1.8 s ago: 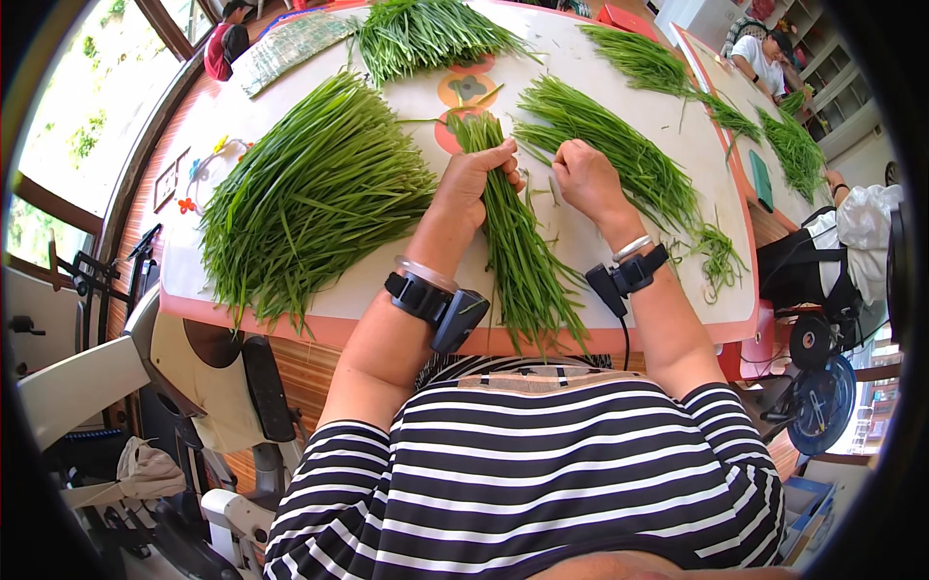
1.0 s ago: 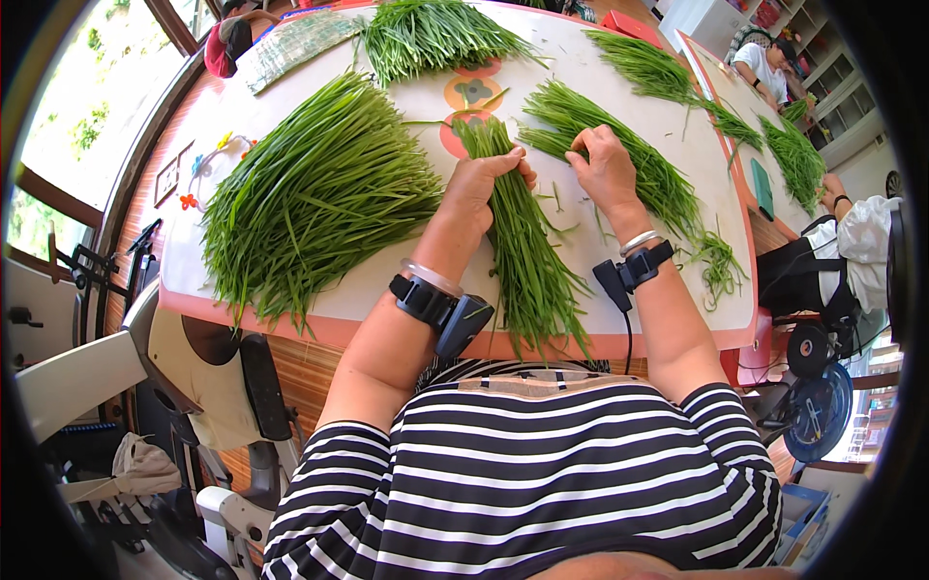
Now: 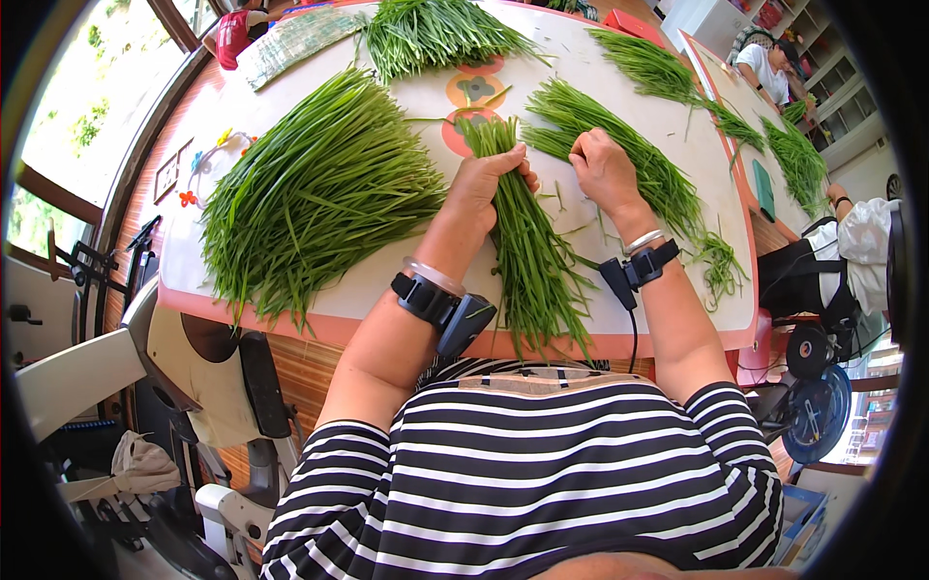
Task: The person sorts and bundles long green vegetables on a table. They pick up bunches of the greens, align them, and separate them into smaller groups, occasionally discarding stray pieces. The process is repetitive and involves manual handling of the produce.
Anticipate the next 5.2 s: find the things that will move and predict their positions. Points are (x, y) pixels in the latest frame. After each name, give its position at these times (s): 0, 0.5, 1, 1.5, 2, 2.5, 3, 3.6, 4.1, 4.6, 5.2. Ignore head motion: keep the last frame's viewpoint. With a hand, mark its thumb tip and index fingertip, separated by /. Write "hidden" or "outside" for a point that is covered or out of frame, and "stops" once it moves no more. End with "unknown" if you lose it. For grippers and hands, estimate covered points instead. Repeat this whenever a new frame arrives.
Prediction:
right hand: (576, 153)/(580, 153) (579, 145)/(578, 141) (559, 160)/(558, 155) (545, 175)/(554, 174) (549, 172)/(555, 175) (570, 157)/(575, 146) (570, 157)/(576, 152) (565, 149)/(573, 148) (561, 179)/(564, 178) (594, 135)/(596, 127) (547, 185)/(545, 178)

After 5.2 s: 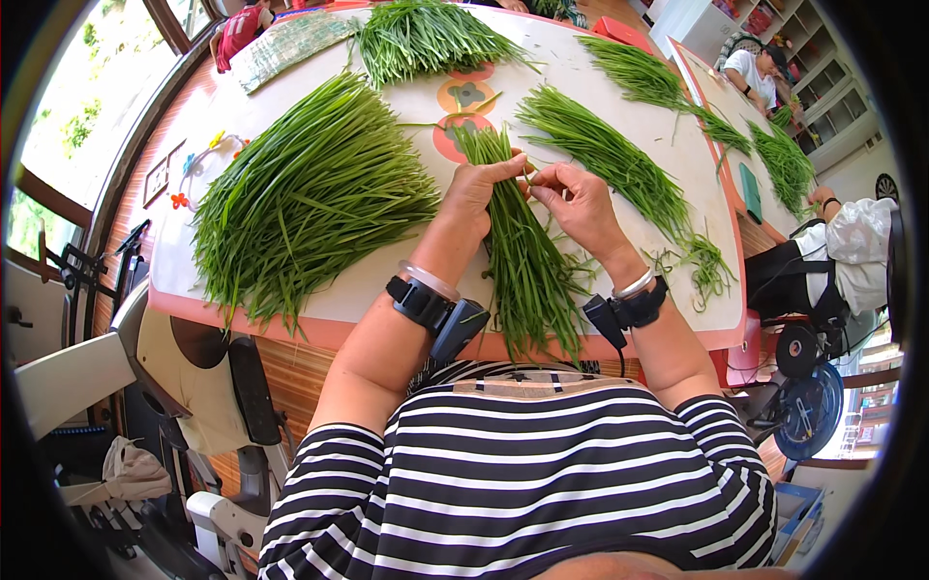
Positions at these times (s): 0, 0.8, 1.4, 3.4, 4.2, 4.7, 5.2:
left hand: (521, 157)/(517, 153) (532, 168)/(528, 155) (531, 165)/(527, 157) (506, 141)/(507, 146) (517, 150)/(517, 153) (517, 153)/(519, 152) (517, 158)/(517, 155)
right hand: (536, 190)/(534, 183) (575, 142)/(576, 135) (581, 148)/(579, 139) (586, 150)/(579, 140) (565, 144)/(566, 137) (557, 146)/(560, 141) (546, 142)/(539, 131)

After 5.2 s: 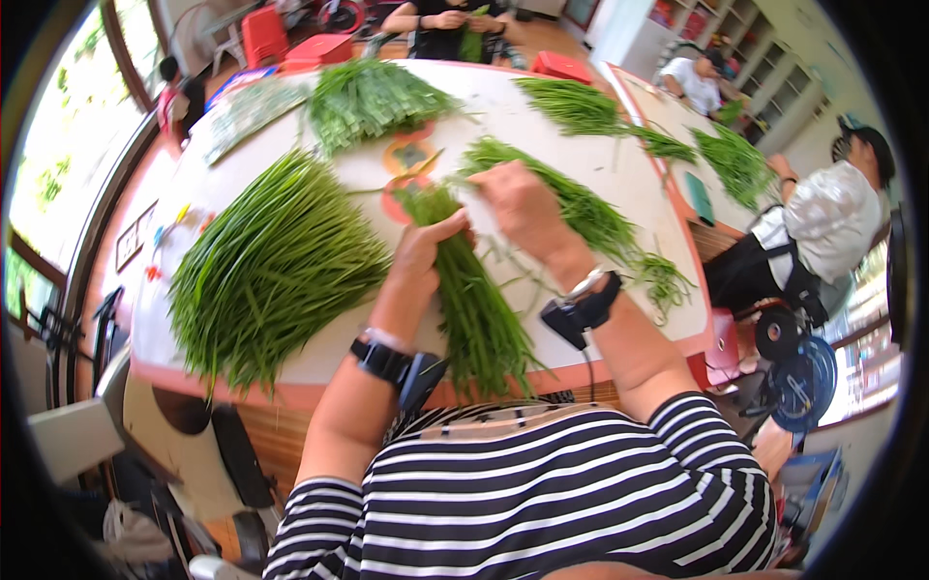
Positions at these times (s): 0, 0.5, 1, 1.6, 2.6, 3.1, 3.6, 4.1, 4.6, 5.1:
bunch of long green chives: (464, 284) (470, 286) (470, 287) (468, 271) (173, 191) (269, 225) hidden hidden hidden hidden
left hand: (461, 212)/(462, 209) (461, 214)/(464, 202) (464, 214)/(466, 206) (422, 183)/(436, 179) (194, 56)/(199, 66) (302, 146)/(277, 147) (291, 138)/(269, 155) (276, 148)/(267, 156) (264, 113)/(265, 112) outside
right hand: (486, 194)/(479, 183) (477, 227)/(461, 196) (483, 234)/(488, 229) (554, 264)/(552, 264) (564, 290)/(562, 288) (572, 290)/(570, 290) (562, 296)/(561, 294) (558, 295)/(555, 294) (556, 293)/(552, 291) (563, 288)/(558, 287)

